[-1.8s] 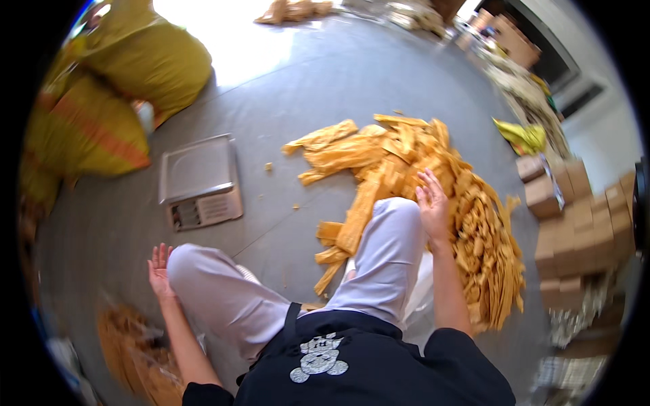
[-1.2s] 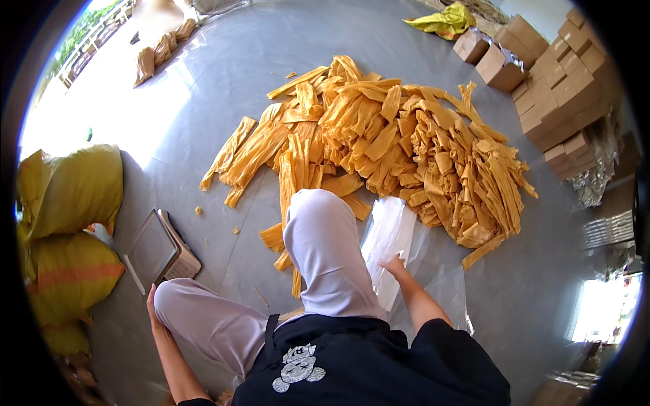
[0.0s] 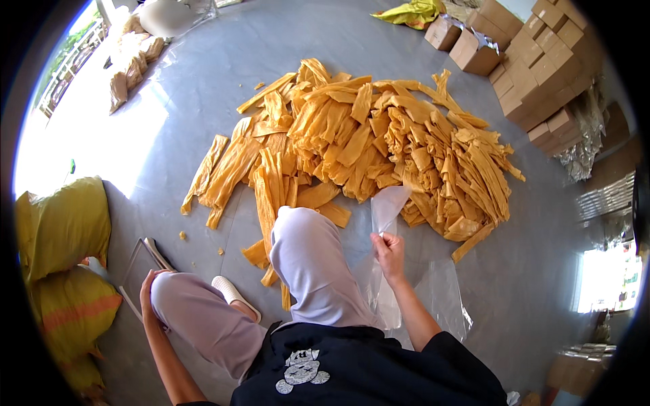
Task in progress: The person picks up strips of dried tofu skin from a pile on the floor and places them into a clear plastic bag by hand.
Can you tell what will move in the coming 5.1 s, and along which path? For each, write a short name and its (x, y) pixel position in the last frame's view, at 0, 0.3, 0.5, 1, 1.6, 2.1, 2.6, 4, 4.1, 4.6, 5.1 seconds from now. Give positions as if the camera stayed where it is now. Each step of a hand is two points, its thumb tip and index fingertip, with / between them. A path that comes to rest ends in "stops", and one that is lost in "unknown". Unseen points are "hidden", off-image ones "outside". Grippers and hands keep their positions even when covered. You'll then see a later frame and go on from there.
clear plastic bag: (386, 239) (355, 190) (271, 188) (193, 253) (211, 265) (225, 253) (233, 298) (233, 277) (225, 266) (201, 262) (206, 265)
left hand: (152, 269)/(167, 273) (184, 267)/(178, 248) (195, 278)/(206, 220) (133, 274)/(139, 256) (190, 255)/(192, 245) (187, 257)/(175, 257) (224, 273)/(236, 275) (197, 254)/(204, 249) (172, 248)/(178, 241) (153, 223)/(165, 228) (133, 236)/(133, 249)
right hand: (373, 234)/(379, 252) (290, 229)/(309, 240) (217, 318)/(231, 311) (276, 149)/(291, 125) (233, 195)/(233, 196) (249, 203)/(253, 203) (232, 275)/(236, 272) (249, 234)/(257, 234) (261, 217)/(269, 217) (245, 230)/(235, 207) (256, 202)/(258, 186)

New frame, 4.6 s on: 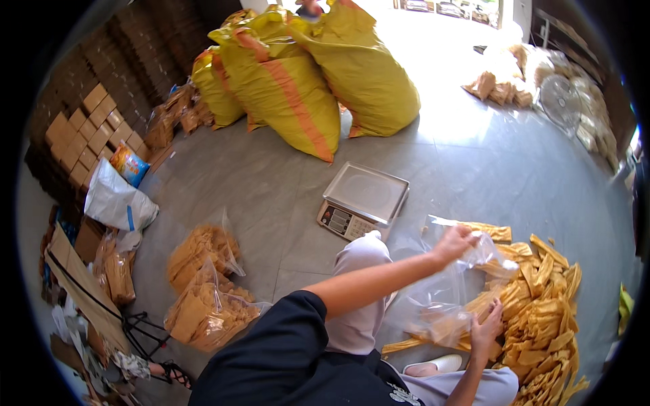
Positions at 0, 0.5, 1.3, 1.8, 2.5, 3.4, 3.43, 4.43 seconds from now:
clear plastic bag: (447, 284) (441, 287) (439, 267) (444, 250) (452, 249) (466, 245) (463, 248) (446, 281)
bunch of wide tofu skin strips: (489, 311) (489, 311) (489, 311) (489, 311) (489, 311) (474, 304) (471, 307) (410, 339)
left hand: (479, 235)/(475, 246) (458, 211)/(442, 209) (474, 192)/(461, 202) (478, 207)/(474, 203) (468, 222)/(465, 216) (489, 215)/(483, 214) (490, 224)/(484, 222) (457, 350)/(456, 347)
right hand: (478, 315)/(495, 301) (497, 314)/(507, 309) (424, 320)/(414, 311) (444, 294)/(450, 281) (470, 327)/(466, 312) (480, 307)/(481, 301) (479, 305)/(477, 301) (423, 320)/(432, 309)

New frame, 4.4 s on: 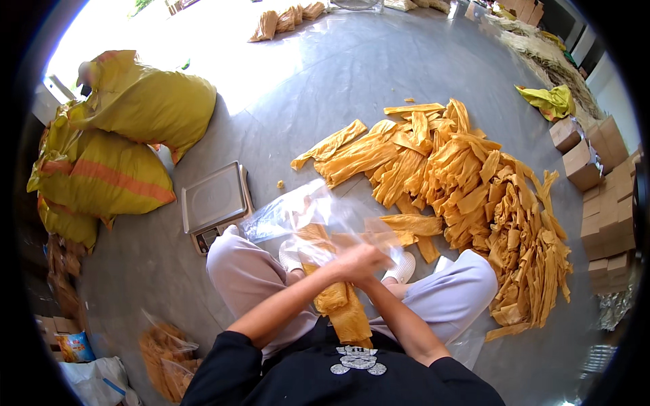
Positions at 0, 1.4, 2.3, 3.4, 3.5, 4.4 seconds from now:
clear plastic bag: (310, 218) (341, 213) (330, 230) (313, 218) (313, 221) (280, 197)
bunch of wide tofu skin strips: (333, 284) (340, 289) (341, 285) (343, 246) (344, 243) (318, 219)
left hand: (378, 262)/(376, 259) (395, 239)/(397, 232) (360, 277)/(374, 274) (330, 205)/(332, 213) (323, 204)/(325, 207) (289, 158)/(292, 173)
right hand: (327, 262)/(329, 245) (336, 246)/(345, 232) (328, 258)/(326, 250) (325, 239)/(326, 227) (329, 233)/(326, 223) (395, 239)/(393, 218)

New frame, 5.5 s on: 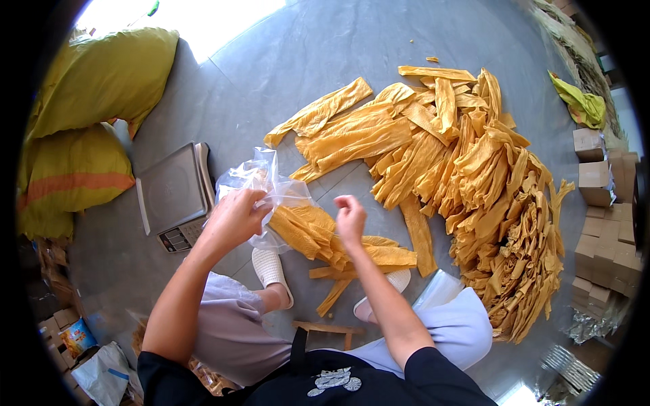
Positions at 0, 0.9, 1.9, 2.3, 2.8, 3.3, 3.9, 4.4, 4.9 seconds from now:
clear plastic bag: (262, 193) (250, 170) (255, 193) (236, 234) (236, 234) (236, 234) (236, 234) (256, 212) (247, 195)
bunch of long tofu skin strips: (353, 140) (354, 137) (403, 208) (401, 224) (366, 296) (351, 306) (363, 292) (307, 268) (302, 245)
left hand: (269, 208)/(265, 206) (267, 190)/(269, 184) (269, 191)/(265, 194) (307, 171)/(314, 181) (252, 184)/(250, 167) (325, 281)/(335, 261) (323, 225)/(288, 190) (281, 225)/(275, 215) (278, 230)/(268, 235)
right hand: (339, 206)/(336, 197) (345, 150)/(352, 151) (408, 227)/(399, 213) (409, 264)/(397, 239) (395, 318)/(383, 290) (352, 322)/(361, 286) (356, 299)/(363, 279) (297, 270)/(301, 244) (295, 228)/(292, 223)

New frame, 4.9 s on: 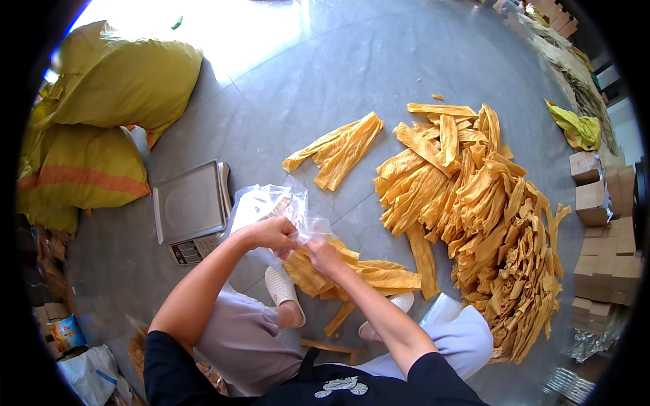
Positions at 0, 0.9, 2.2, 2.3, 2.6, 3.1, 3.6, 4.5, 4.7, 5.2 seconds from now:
clear plastic bag: (272, 213) (285, 237) (285, 237) (285, 237) (285, 237) (285, 237) (270, 236) (283, 218) (282, 220) (298, 203)
few flat tofu skin strips: (338, 148) (338, 148) (373, 234) (380, 235) (404, 244) (378, 266) (368, 294) (325, 264) stops
pale tofu skin strip: (388, 277) (388, 277) (388, 277) (388, 277) (405, 288) (404, 280) stops
left hand: (299, 248)/(288, 252) (328, 167)/(307, 142) (361, 274)/(359, 265) (363, 277)/(362, 270) (383, 296)/(385, 292) (380, 329)/(383, 320) (304, 254)/(302, 240) (303, 252)/(301, 246) (300, 256)/(295, 253) (310, 246)/(303, 245)
right hand: (310, 249)/(307, 245) (368, 265)/(376, 246) (379, 257)/(379, 252) (382, 260)/(384, 252) (407, 275)/(419, 269) (389, 303)/(385, 295) (377, 311)/(382, 289) (399, 229)/(411, 215) (410, 198)/(427, 191) (400, 182)/(436, 187)

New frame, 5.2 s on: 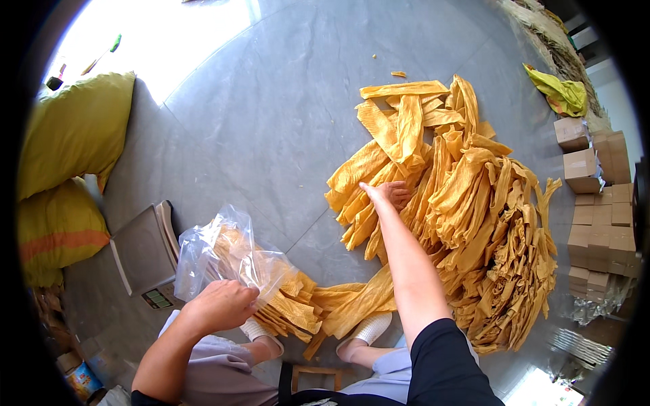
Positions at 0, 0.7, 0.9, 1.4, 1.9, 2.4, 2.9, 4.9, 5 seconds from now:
clear plastic bag: (229, 259) (221, 263) (212, 275) (205, 287) (204, 291) (203, 285) (200, 272) (216, 250) (216, 249)
bunch of wrinkled tofu skin strips: (374, 203) (342, 227) (358, 240) (351, 291) (299, 309) (289, 291) (283, 292) stops
pair of tofu skin strips: (353, 171) (353, 171) (353, 171) (353, 171) (353, 171) (353, 171) (313, 218) hidden hidden
left hand: (251, 307)/(245, 304) (248, 294)/(244, 293) (242, 289)/(241, 287) (234, 262)/(232, 266) (243, 270)/(240, 276) (243, 296)/(238, 296) (241, 295)/(229, 298) (246, 295)/(236, 296) (246, 295)/(236, 295)
right hand: (362, 184)/(405, 183) (345, 261)/(356, 243) (355, 274)/(357, 252) (371, 328)/(366, 303) (310, 325)/(296, 308) (257, 294)/(254, 281) (326, 247)/(343, 233) (333, 182)/(371, 178) (331, 181)/(372, 178)

